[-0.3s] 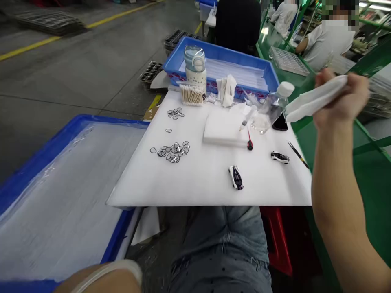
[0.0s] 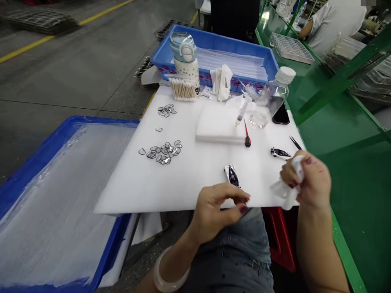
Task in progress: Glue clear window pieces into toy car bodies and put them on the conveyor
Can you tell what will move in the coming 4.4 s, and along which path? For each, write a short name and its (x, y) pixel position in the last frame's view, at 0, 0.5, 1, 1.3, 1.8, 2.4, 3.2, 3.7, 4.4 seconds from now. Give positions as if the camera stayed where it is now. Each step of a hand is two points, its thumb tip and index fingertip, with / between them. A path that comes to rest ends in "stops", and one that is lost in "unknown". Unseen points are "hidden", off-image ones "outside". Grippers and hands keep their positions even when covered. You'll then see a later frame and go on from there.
white wiping cloth: (288, 184) (238, 174) (256, 171) (251, 176) (251, 175) (251, 175) (244, 178) (267, 165) (267, 165)
black and white toy car body: (232, 176) (232, 176) (232, 176) (234, 177) (235, 176) (237, 177) (236, 179) (239, 176) (369, 203)
small clear black-edged window piece: (246, 202) (223, 185) (225, 181) (233, 179) hidden hidden hidden hidden hidden
left hand: (250, 207)/(252, 199) (230, 186)/(227, 180) (227, 185)/(226, 179) (231, 182)/(233, 178) (233, 182)/(234, 173) (229, 182)/(233, 173) (235, 188)/(235, 169) (219, 174)/(222, 168) (227, 181)/(231, 180)
right hand: (309, 157)/(300, 170) (237, 187)/(232, 184) (252, 175)/(251, 179) (244, 178)/(240, 181) (243, 179)/(241, 181) (242, 179)/(242, 182) (245, 183)/(240, 178) (238, 183)/(237, 164) (286, 159)/(284, 146)

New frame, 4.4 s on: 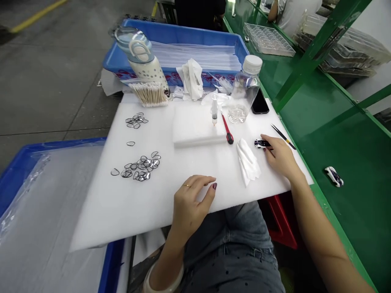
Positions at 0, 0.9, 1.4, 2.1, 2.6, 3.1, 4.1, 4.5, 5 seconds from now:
white wiping cloth: (247, 161) (247, 161) (247, 161) (247, 161) (247, 161) (247, 161) (263, 165) (239, 210) (233, 216)
black and white toy car body: (263, 144) (218, 181) (223, 180) (221, 180) (222, 181) (222, 187) (218, 180) stops
glue syringe: (214, 112) (226, 109) (247, 161) (250, 166) (250, 168) (216, 109) stops
left hand: (212, 184)/(216, 182) (218, 197)/(225, 174) (230, 187)/(225, 174) (231, 185)/(225, 175) (231, 184)/(225, 173) (226, 193)/(224, 179) (153, 177)/(156, 175) (231, 199)/(234, 200) (226, 197)/(228, 190)
right hand: (270, 149)/(266, 136) (213, 115)/(214, 124) (278, 148)/(242, 173) (281, 151)/(249, 179) (271, 158)/(248, 186) (250, 98)/(242, 113) (279, 141)/(278, 146) (233, 192)/(237, 204) (227, 191)/(231, 203)

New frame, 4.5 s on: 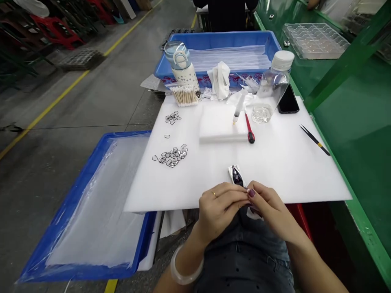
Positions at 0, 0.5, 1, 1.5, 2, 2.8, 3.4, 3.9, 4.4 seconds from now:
white wiping cloth: (253, 208) (246, 213) (239, 183) (240, 179) (260, 176) (250, 178) (249, 177) (247, 183) (268, 145)
small clear black-edged window piece: hidden (240, 191) (228, 188) (226, 188) (226, 190) (236, 178) hidden hidden hidden
left hand: (246, 197)/(249, 198) (241, 193)/(244, 187) (227, 187)/(228, 182) (225, 189)/(226, 185) (221, 192)/(222, 186) (238, 184)/(236, 174) (232, 182)/(234, 171) (235, 184)/(237, 172) (224, 175)/(228, 166)
right hand: (249, 190)/(252, 203) (243, 187)/(246, 201) (241, 188)/(237, 187) (242, 189)/(235, 185) (265, 181)/(258, 180) (245, 178)/(244, 180) (244, 178)/(245, 180) (252, 191)/(246, 186) (257, 156)/(258, 147)

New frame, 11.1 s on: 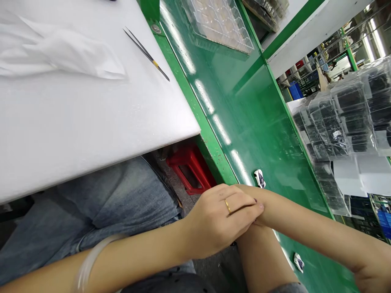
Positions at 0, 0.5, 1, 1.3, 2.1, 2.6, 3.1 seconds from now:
left hand: (255, 214)/(266, 210) (264, 200)/(269, 200) (247, 168)/(252, 170) (242, 166)/(240, 169) (272, 151)/(260, 160) (274, 148)/(268, 150) (271, 177)/(277, 145)

